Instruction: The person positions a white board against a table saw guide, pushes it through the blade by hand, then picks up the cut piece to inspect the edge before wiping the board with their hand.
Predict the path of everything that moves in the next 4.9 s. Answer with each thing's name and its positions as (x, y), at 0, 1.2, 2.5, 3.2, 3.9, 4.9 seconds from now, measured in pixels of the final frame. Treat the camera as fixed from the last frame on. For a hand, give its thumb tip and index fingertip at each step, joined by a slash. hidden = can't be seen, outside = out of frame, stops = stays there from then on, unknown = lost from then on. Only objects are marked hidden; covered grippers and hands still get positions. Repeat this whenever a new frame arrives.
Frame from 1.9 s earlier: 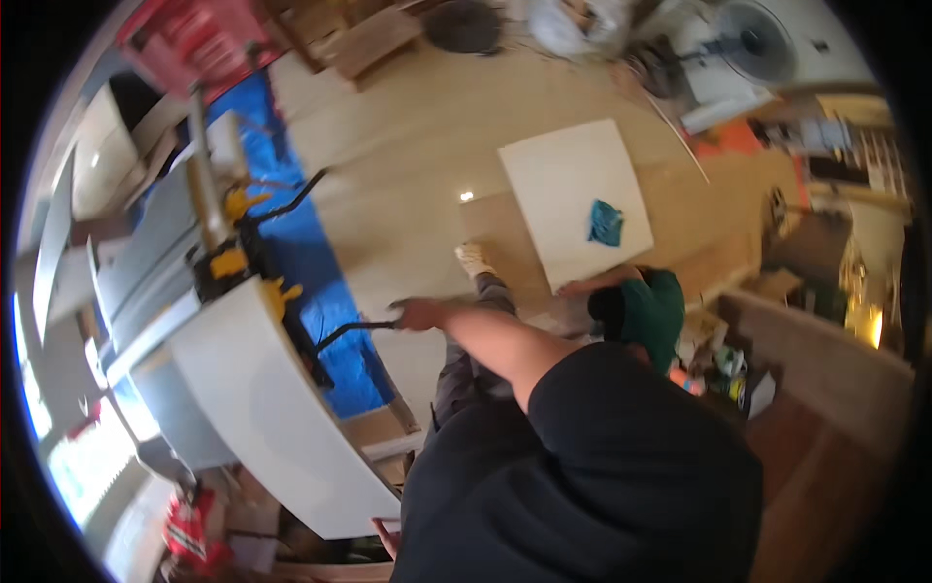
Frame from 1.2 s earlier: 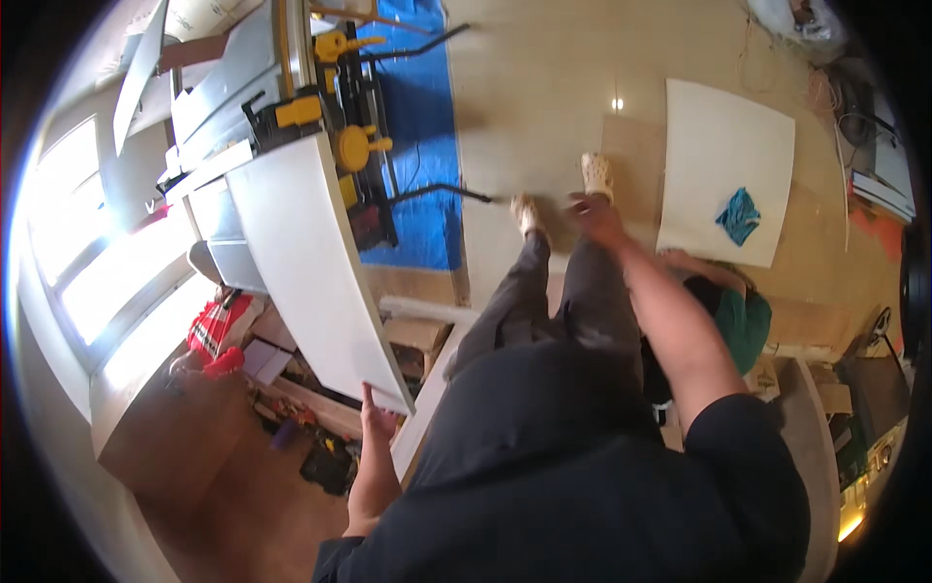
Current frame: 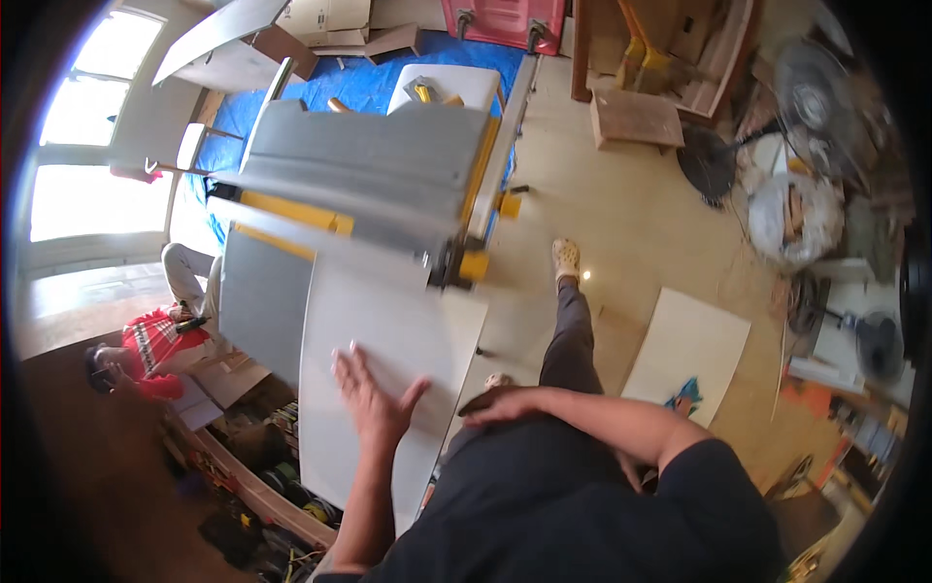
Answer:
white rectangular board: (382, 379) (329, 411) (390, 373) (356, 371) (372, 419) (380, 378)
black power cord with plug: hidden hidden (653, 235) (674, 318) (609, 330) (576, 325)
left hand: (425, 386)/(351, 348) (418, 445)/(369, 401) (413, 395)/(338, 347) (377, 378)/(314, 335) (383, 369)/(339, 316) (421, 374)/(342, 330)
right hand: (465, 426)/(463, 419) (457, 170)/(450, 173) (834, 340)/(831, 333) (774, 339)/(767, 346) (765, 339)/(767, 317) (694, 301)/(693, 293)

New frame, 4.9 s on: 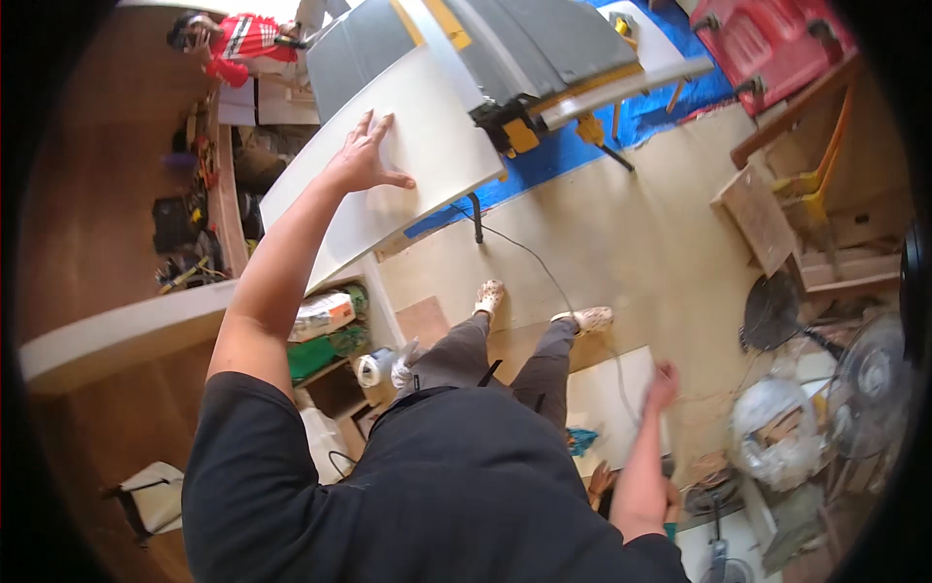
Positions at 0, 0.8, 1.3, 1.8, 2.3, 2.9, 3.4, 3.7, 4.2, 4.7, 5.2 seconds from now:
white rectangular board: (382, 168) (364, 166) (377, 148) (378, 147) (379, 146) (377, 146) (391, 188) (390, 189) (389, 190) (388, 185) (416, 225)
black power cord with plug: (561, 289) (536, 226) stops
left hand: (411, 189)/(388, 115) (406, 170)/(382, 117) (394, 165)/(375, 118) unknown
right hand: (658, 372)/(663, 366) (425, 144)/(428, 97) (425, 156)/(433, 110) unknown

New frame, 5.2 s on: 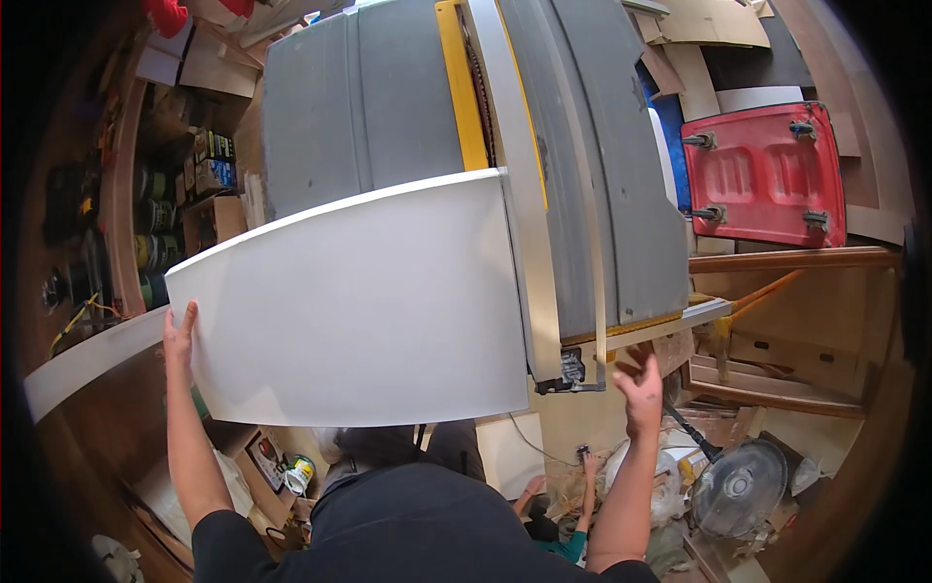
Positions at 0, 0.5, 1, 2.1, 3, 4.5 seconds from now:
right hand: (615, 376)/(632, 347) (593, 349)/(592, 347) (591, 358)/(593, 342) (612, 359)/(614, 328) (596, 357)/(599, 349) (595, 365)/(596, 345)

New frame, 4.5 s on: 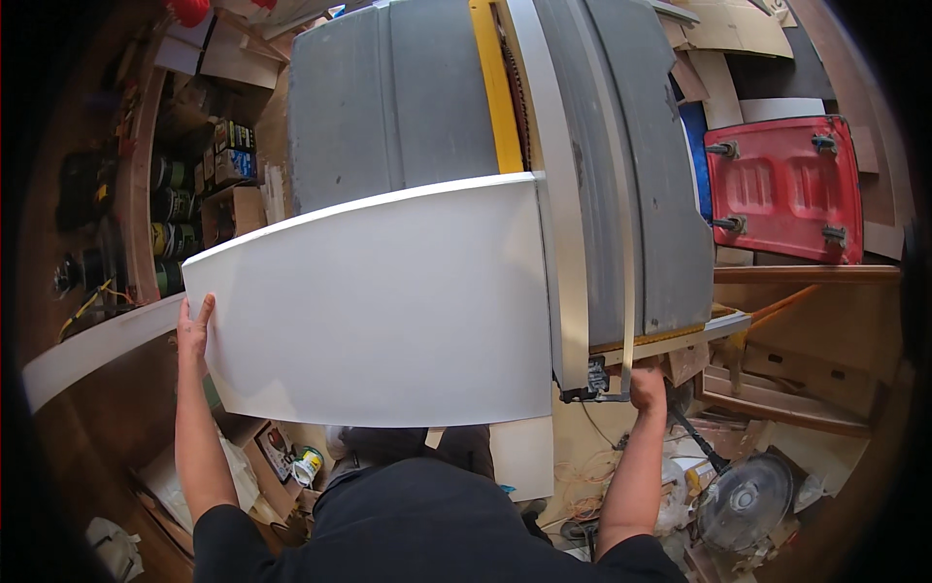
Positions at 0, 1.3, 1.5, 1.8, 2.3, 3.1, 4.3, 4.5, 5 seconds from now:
white rectangular board: (379, 303) (377, 305) (376, 305) (376, 305) (378, 304) (345, 305) (344, 210) (350, 219) (377, 275)
left hand: (211, 295)/(190, 297) (213, 296)/(189, 295) (212, 295)/(190, 294) (213, 295)/(189, 294) (214, 293)/(190, 295) (196, 296)/(184, 290) (199, 271)/(187, 261) (201, 283)/(198, 274) (215, 309)/(200, 292)
right hand: (614, 372)/(616, 352) (607, 370)/(615, 346) (608, 370)/(615, 346) (608, 370)/(614, 349) (610, 366)/(614, 348) (670, 282)/(661, 279) (376, 283)/(397, 261) (365, 276)/(387, 262) (375, 311)/(388, 300)

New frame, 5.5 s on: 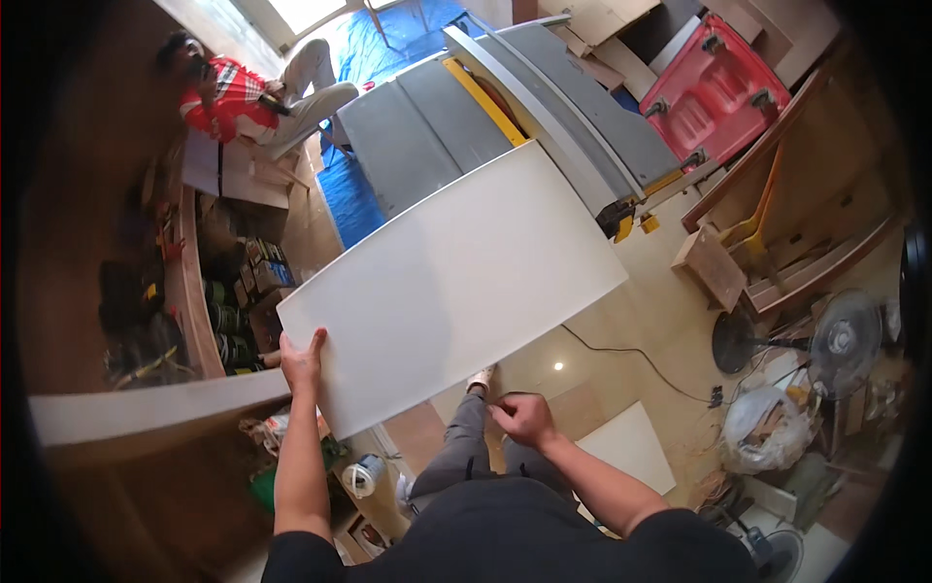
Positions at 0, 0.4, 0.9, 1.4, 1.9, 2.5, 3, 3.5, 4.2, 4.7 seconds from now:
white rectangular board: (449, 284) (460, 277) (464, 277) (457, 268) (452, 251) (440, 245) (440, 246) (441, 243) (444, 241) (434, 228)
left hand: (323, 326)/(297, 327) (337, 305)/(308, 309) (337, 310)/(305, 310) (333, 298)/(297, 300) (330, 285)/(299, 289) (333, 271)/(301, 277) (330, 270)/(302, 276) (327, 270)/(299, 275) (326, 264)/(299, 270) (325, 259)/(297, 266)
right hand: (492, 402)/(494, 396) (506, 340)/(510, 260) (506, 334)/(508, 277) unknown

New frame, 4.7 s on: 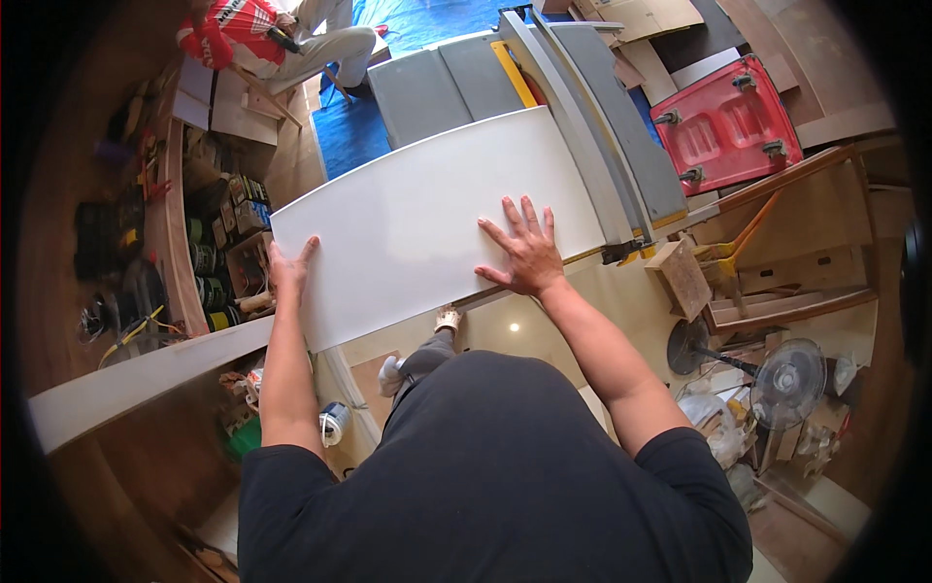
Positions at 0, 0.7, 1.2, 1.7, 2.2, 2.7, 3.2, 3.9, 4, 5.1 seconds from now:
white rectangular board: (434, 222) (423, 211) (420, 216) (415, 214) (413, 207) (408, 200) (409, 194) (411, 187) (411, 186) (405, 171)
left hand: (317, 239)/(284, 242) (315, 226)/(279, 225) (321, 230)/(279, 232) (322, 231)/(277, 235) (318, 224)/(275, 228) (317, 215)/(275, 220) unknown
right hand: (479, 271)/(483, 222) (477, 254)/(483, 204) (483, 260)/(487, 211) (484, 261)/(488, 211) (480, 252)/(484, 203) (478, 242)/(481, 194) unknown

